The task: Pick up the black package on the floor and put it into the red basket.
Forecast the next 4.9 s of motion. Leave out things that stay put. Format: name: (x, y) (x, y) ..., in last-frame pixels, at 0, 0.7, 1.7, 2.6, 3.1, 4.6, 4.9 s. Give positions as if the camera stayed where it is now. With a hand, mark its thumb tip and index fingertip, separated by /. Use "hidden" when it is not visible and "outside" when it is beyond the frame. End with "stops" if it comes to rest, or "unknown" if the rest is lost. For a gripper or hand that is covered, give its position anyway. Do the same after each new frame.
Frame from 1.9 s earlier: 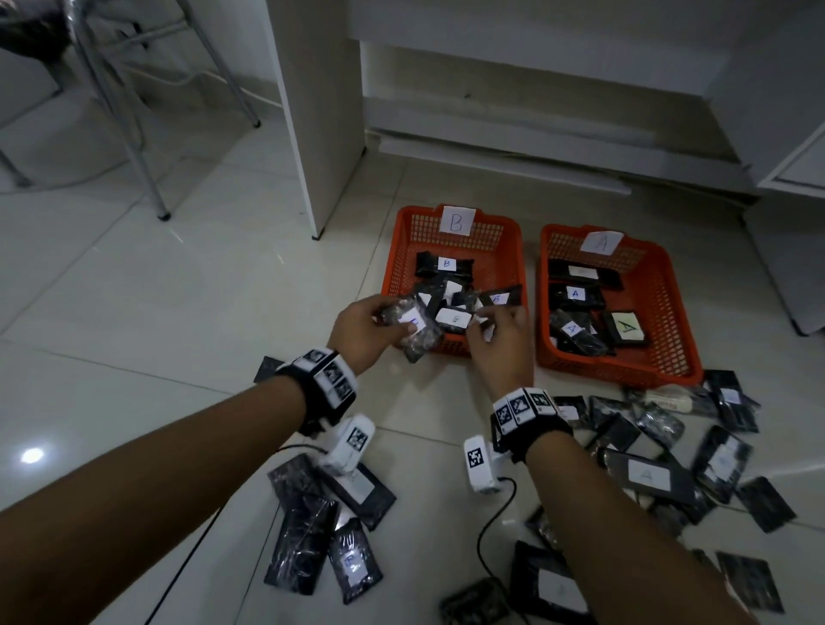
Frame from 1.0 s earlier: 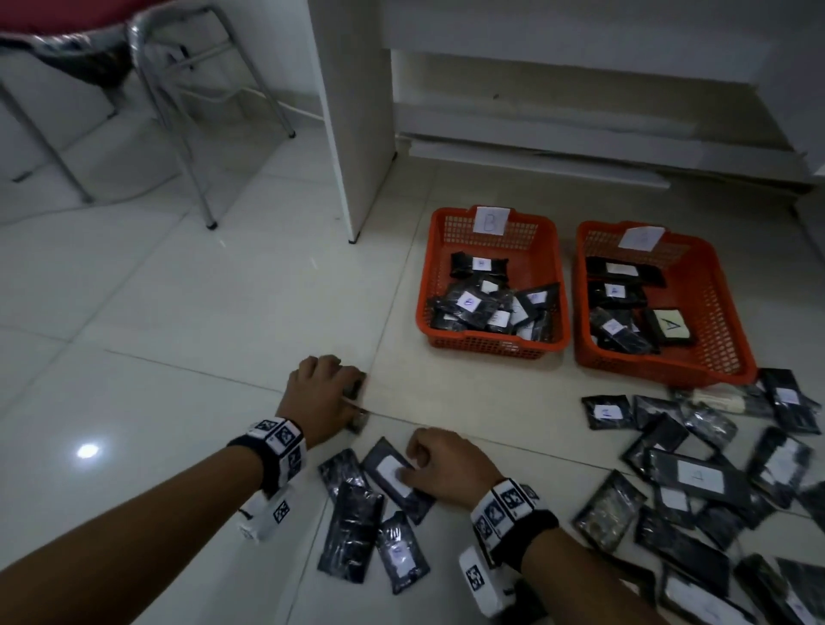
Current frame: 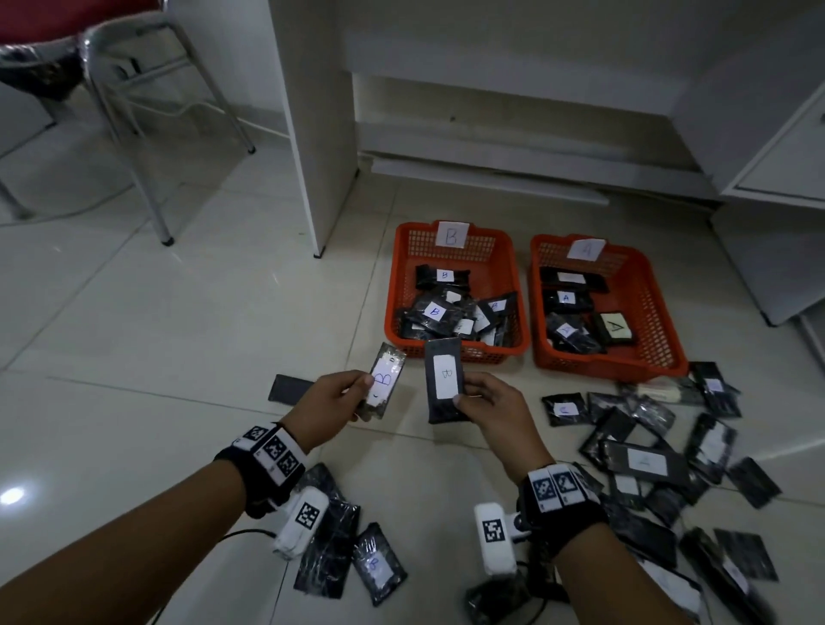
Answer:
flat black package with long B label: (445, 379) (500, 298) (486, 311) (486, 311) (486, 311) hidden hidden
slim shiny package labelled B: (383, 380) (421, 314) (408, 300) (408, 300) (408, 300) hidden hidden
glossy black package with white label: (320, 481) (320, 481) (321, 490) (359, 402) (408, 380) (428, 303) (428, 303)
glossy black package labelled B: (327, 549) (327, 549) (327, 549) (430, 401) (469, 377) (484, 309) (484, 310)
oblong black package labelled B: (291, 389) (291, 389) (291, 389) (291, 389) (291, 389) hidden (322, 390)
left hand: (371, 377)/(375, 400) (410, 326)/(414, 325) (322, 474)/(342, 454) (354, 420)/(351, 414) (399, 380)/(408, 367) (373, 319)/(370, 306) (330, 395)/(322, 371)
right hand: (458, 400)/(455, 380) (505, 310)/(515, 300) (372, 498)/(368, 475) (447, 414)/(449, 404) (489, 395)/(498, 381) (493, 321)/(512, 309) (465, 362)/(467, 355)

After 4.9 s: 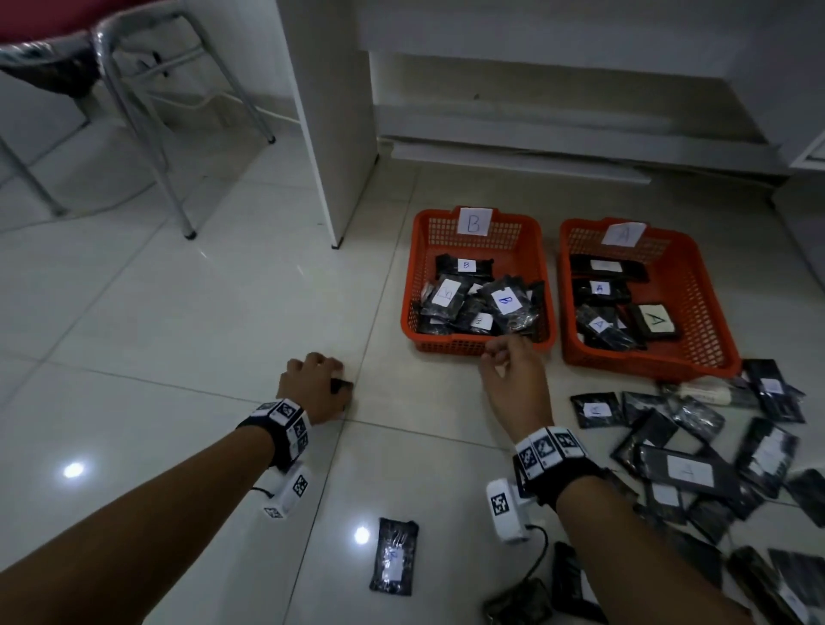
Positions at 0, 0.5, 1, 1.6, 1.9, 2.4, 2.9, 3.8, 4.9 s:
small black package labelled B: (394, 555) (394, 555) (390, 546) (453, 410) (460, 403) (485, 306) hidden hidden hidden
oblong black package labelled B: (338, 385) (332, 427) (339, 443) (384, 395) (391, 383) (442, 311) (471, 306) stops
long flat black package labelled A: (690, 472) (690, 472) (690, 472) (690, 472) (690, 472) (690, 472) (690, 472) (627, 422) (575, 389)
black package with small A label: hidden hidden hidden hidden hidden hidden hidden (673, 435) (640, 428)
left hand: (346, 391)/(338, 366) (316, 447)/(336, 407) (334, 432)/(339, 431) (366, 396)/(382, 383) (379, 380)/(390, 370) (427, 309)/(431, 301) (461, 293)/(453, 287) (644, 423)/(639, 414) (561, 382)/(551, 384)
right hand: (485, 359)/(487, 352) (407, 473)/(416, 460) (401, 532)/(407, 513) (471, 396)/(471, 386) (479, 388)/(480, 381) (502, 289)/(513, 282) (559, 367)/(560, 365) (665, 435)/(654, 425) (685, 426)/(684, 420)

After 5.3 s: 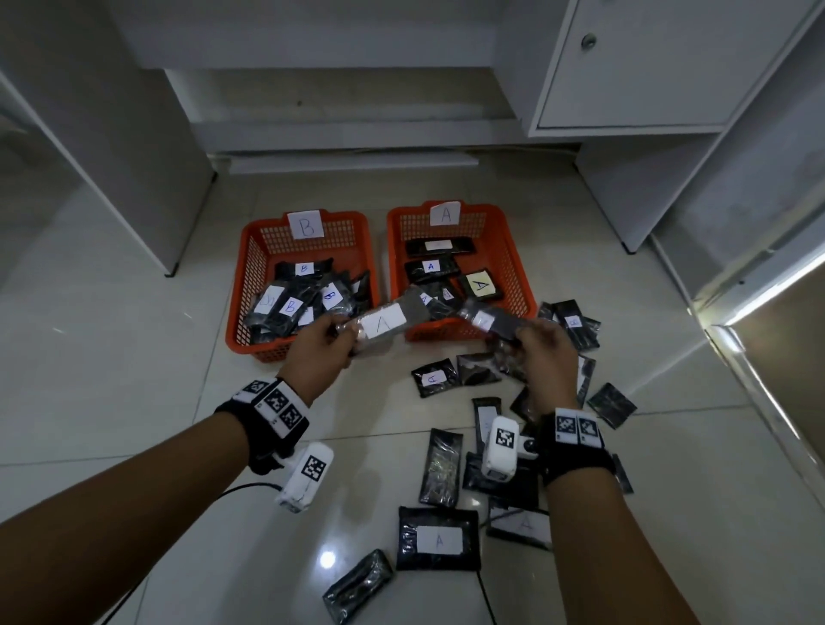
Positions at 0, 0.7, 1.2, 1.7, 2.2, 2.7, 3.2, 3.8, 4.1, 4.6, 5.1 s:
long flat black package labelled A: (384, 320) (422, 290) stops
black package with small A label: (490, 321) (503, 309) (503, 309) (503, 309) (503, 309) (503, 309) (503, 309) (503, 309) hidden hidden hidden
shiny olive-black package labelled A: (441, 466) (441, 466) (441, 462) (426, 414) (400, 404) (384, 388) (374, 342) (389, 302) (419, 283) (454, 292) (454, 292)
wide black package labelled A: (438, 539) (438, 539) (438, 539) (438, 539) (438, 539) (413, 479) (435, 391) (478, 348) (489, 299) (476, 304) (480, 309)
left hand: (351, 326)/(354, 327) (412, 305)/(398, 294) (393, 382)/(394, 380) (371, 410)/(374, 383) (379, 387)/(376, 388) (362, 375)/(361, 375) (344, 338)/(341, 337) (364, 304)/(358, 306) (405, 281)/(394, 289) (401, 294)/(386, 318) (372, 388)/(361, 405)
right hand: (516, 330)/(522, 323) (511, 350)/(509, 343) (413, 468)/(455, 436) (423, 416)/(423, 398) (423, 421)/(427, 412) (402, 487)/(410, 459) (450, 397)/(464, 368) (502, 350)/(505, 330) (511, 307)/(529, 294) (487, 288)/(503, 289) (469, 366)/(470, 364)

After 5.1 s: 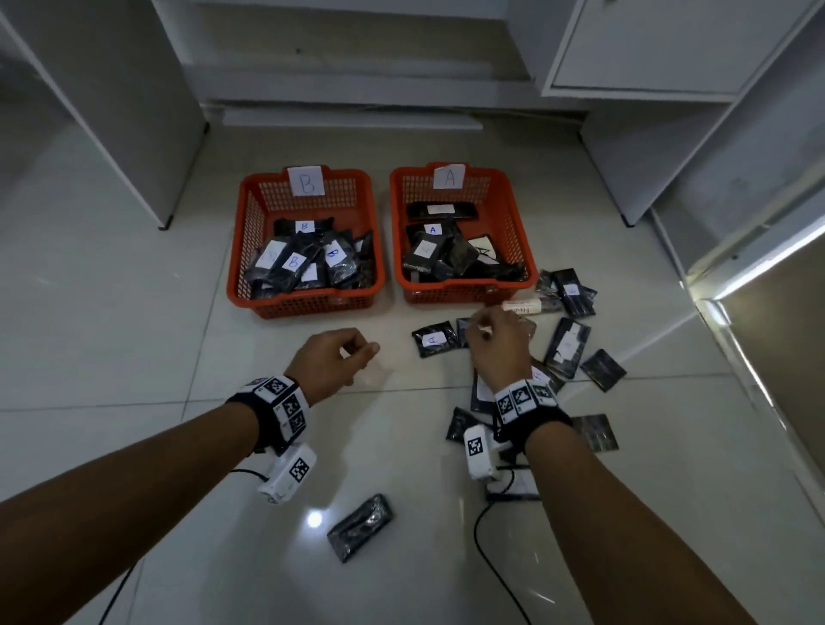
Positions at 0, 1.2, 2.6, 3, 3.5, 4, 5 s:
plastic-wrapped dark package labelled B: (360, 526) (379, 470) (374, 337) (386, 289) (349, 243) (312, 232) (316, 236)
glossy black package labelled A: (463, 427) (467, 428) (445, 340) (465, 306) (461, 255) (467, 260) (467, 260)
left hand: (377, 344)/(365, 360) (395, 464)/(396, 438) (360, 366)/(361, 335) (384, 314)/(377, 287) (357, 262)/(340, 245) (320, 259)/(299, 228) (429, 373)/(431, 364)
right hand: (471, 327)/(472, 324) (458, 448)/(469, 413) (469, 326)/(466, 311) (477, 293)/(491, 278) (462, 256)/(479, 256) (357, 291)/(360, 261) (479, 389)/(487, 373)

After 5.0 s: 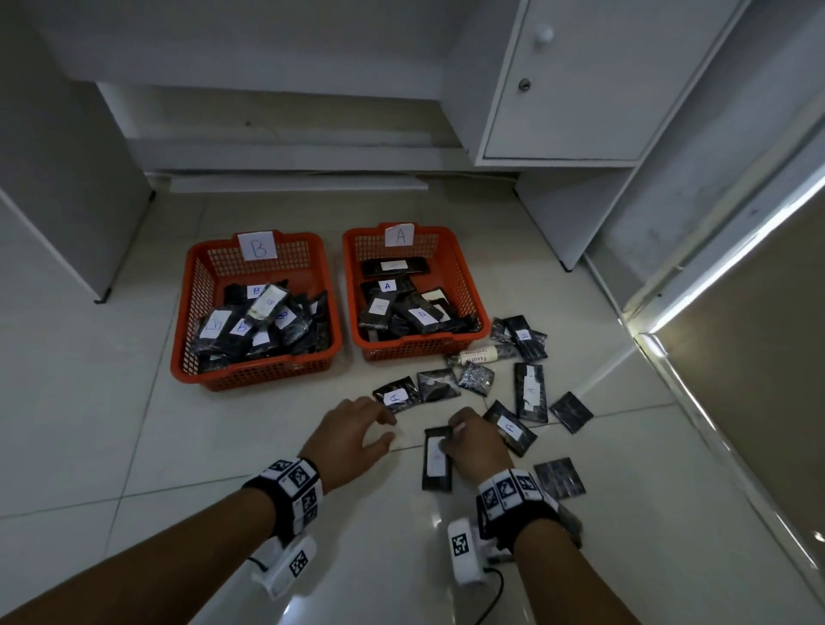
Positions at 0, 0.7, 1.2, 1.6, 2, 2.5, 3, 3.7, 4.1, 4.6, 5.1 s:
slim black package labelled A: (437, 457) (371, 400) (372, 397) (368, 393) (349, 372) (349, 353) (387, 302) (384, 317) stops
square black package labelled A: (437, 384) (430, 384) (439, 425) (438, 429) (408, 403) (423, 362) (465, 323) stops
small black package labelled A: (396, 394) (396, 394) (396, 394) (396, 394) (396, 394) (396, 394) (396, 394) (394, 397) (394, 408) (405, 398) (379, 372)
small silvery wrapped package: (476, 378) (476, 378) (476, 378) (476, 378) (476, 378) (476, 378) (476, 378) (476, 378) (476, 378) (466, 386) (440, 368)
left hand: (392, 436)/(393, 425) (357, 415)/(354, 419) (354, 408)/(351, 413) (347, 395)/(346, 401) (326, 376)/(324, 387) (326, 360)/(327, 367) (381, 310)/(377, 314) (372, 348)/(370, 350) (377, 388)/(371, 398) (386, 380)/(384, 398) (360, 356)/(365, 366)
right hand: (445, 445)/(451, 427) (439, 413)/(430, 370) (444, 436)/(441, 416) (440, 406)/(436, 418) (428, 384)/(415, 391) (438, 365)/(438, 352) (482, 325)/(484, 324) (398, 395)/(403, 367) (408, 398)/(403, 389) (469, 398)/(474, 382) (452, 375)/(444, 367)

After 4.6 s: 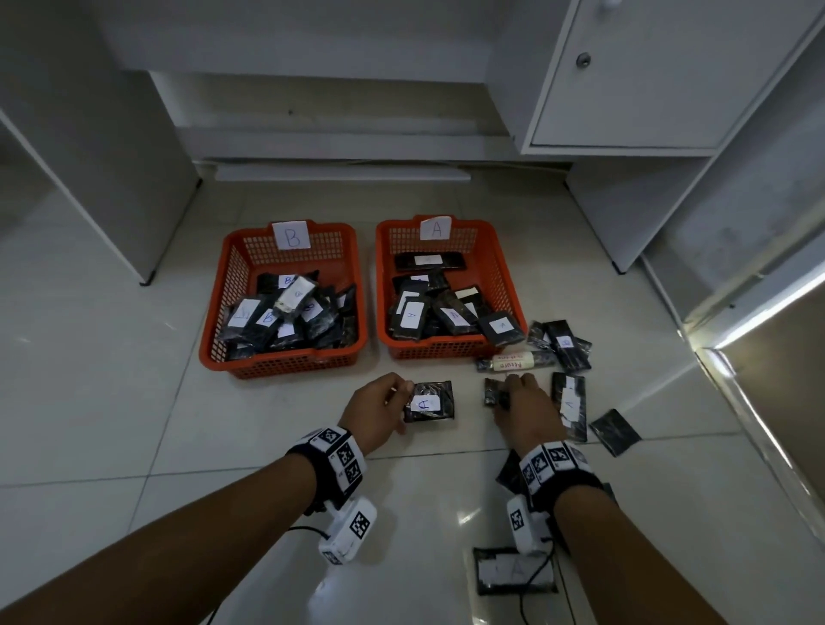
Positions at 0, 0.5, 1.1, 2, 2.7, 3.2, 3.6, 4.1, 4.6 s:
small black package labelled A: (428, 402) (402, 374) (401, 329) (409, 311) stops
small silvery wrapped package: (496, 393) (467, 373) (499, 299) (477, 312) stops
narrow cream and black package labelled A: (512, 361) (512, 361) (512, 361) (506, 363) (474, 396) (481, 422) (474, 449) (404, 405) (371, 380)
long glossy black package labelled A: (577, 536) (577, 536) (577, 536) (577, 536) (577, 536) (577, 536) (574, 578) (478, 456) (443, 403)
left hand: (409, 383)/(406, 401) (382, 355)/(387, 367) (379, 321)/(378, 333) (408, 329)/(400, 320) (448, 396)/(439, 379) (450, 413)/(448, 411) (441, 435)/(439, 434) (372, 397)/(372, 399) (345, 372)/(343, 374)
right hand: (499, 407)/(506, 390) (480, 382)/(472, 373) (507, 298)/(509, 294) (531, 357)/(534, 357) (485, 406)/(483, 398) (543, 417)/(543, 421) (529, 517)/(551, 527) (498, 399)/(491, 391) (487, 376)/(496, 374)

